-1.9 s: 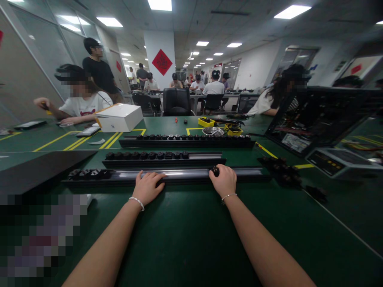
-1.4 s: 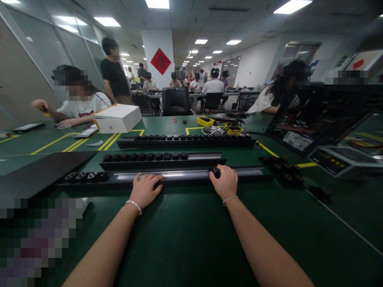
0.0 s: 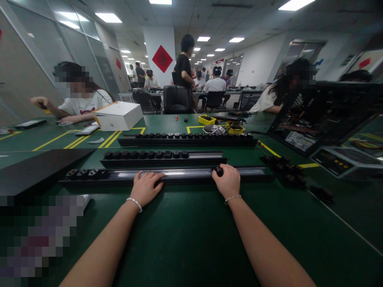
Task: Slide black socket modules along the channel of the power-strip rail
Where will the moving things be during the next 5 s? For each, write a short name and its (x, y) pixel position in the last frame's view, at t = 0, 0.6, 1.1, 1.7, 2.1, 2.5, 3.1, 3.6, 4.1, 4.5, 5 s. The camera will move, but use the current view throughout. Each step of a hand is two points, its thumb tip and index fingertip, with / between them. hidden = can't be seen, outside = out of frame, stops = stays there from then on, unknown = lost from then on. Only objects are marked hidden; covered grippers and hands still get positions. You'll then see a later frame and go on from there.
black socket module: (219, 171) (219, 170) (226, 170) (230, 170) (230, 170) (230, 170) (234, 170) (236, 169) (237, 169) (241, 169) (243, 169)
right hand: (216, 171)/(217, 167) (216, 171)/(219, 166) (223, 171)/(224, 170) (227, 171)/(228, 168) (227, 171)/(228, 170) (226, 171)/(228, 169) (230, 170)/(232, 168) (232, 171)/(235, 167) (233, 170)/(236, 167) (237, 170)/(240, 167) (239, 169)/(243, 164)

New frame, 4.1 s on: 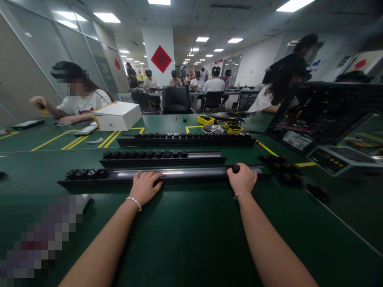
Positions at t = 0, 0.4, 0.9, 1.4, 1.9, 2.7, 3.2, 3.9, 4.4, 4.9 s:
black socket module: (236, 168) (240, 168) (241, 168) (244, 168) (247, 169) (250, 169) (250, 168) (252, 169) (256, 168) (255, 168)
right hand: (232, 169)/(234, 166) (235, 169)/(239, 166) (237, 168)/(242, 164) (238, 168)/(242, 166) (242, 168)/(246, 166) (244, 169)/(250, 167) (244, 169)/(248, 167) (246, 169)/(249, 167) (249, 169)/(253, 165) (249, 168)/(255, 164)

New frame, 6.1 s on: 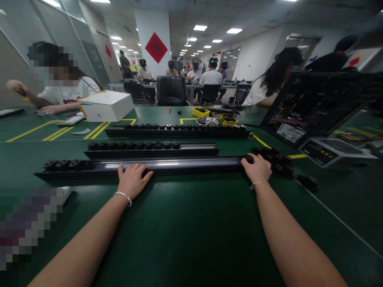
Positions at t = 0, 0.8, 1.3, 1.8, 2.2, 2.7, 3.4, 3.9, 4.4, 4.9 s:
black socket module: (250, 159) (249, 159) (250, 159) (255, 159) (257, 159) (258, 159) (263, 159) (266, 159) (273, 160) (279, 164)
right hand: (243, 159)/(247, 155) (243, 159)/(247, 155) (245, 159)/(248, 156) (249, 159)/(253, 156) (250, 159)/(253, 156) (252, 159)/(254, 157) (256, 159)/(260, 155) (260, 158)/(265, 155) (266, 158)/(273, 154) (271, 164)/(277, 160)

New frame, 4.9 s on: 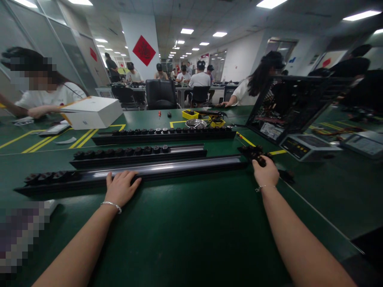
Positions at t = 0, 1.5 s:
left hand: (139, 178)/(138, 175) (84, 172)/(67, 169)
right hand: (255, 161)/(260, 157) (217, 167)/(217, 161)

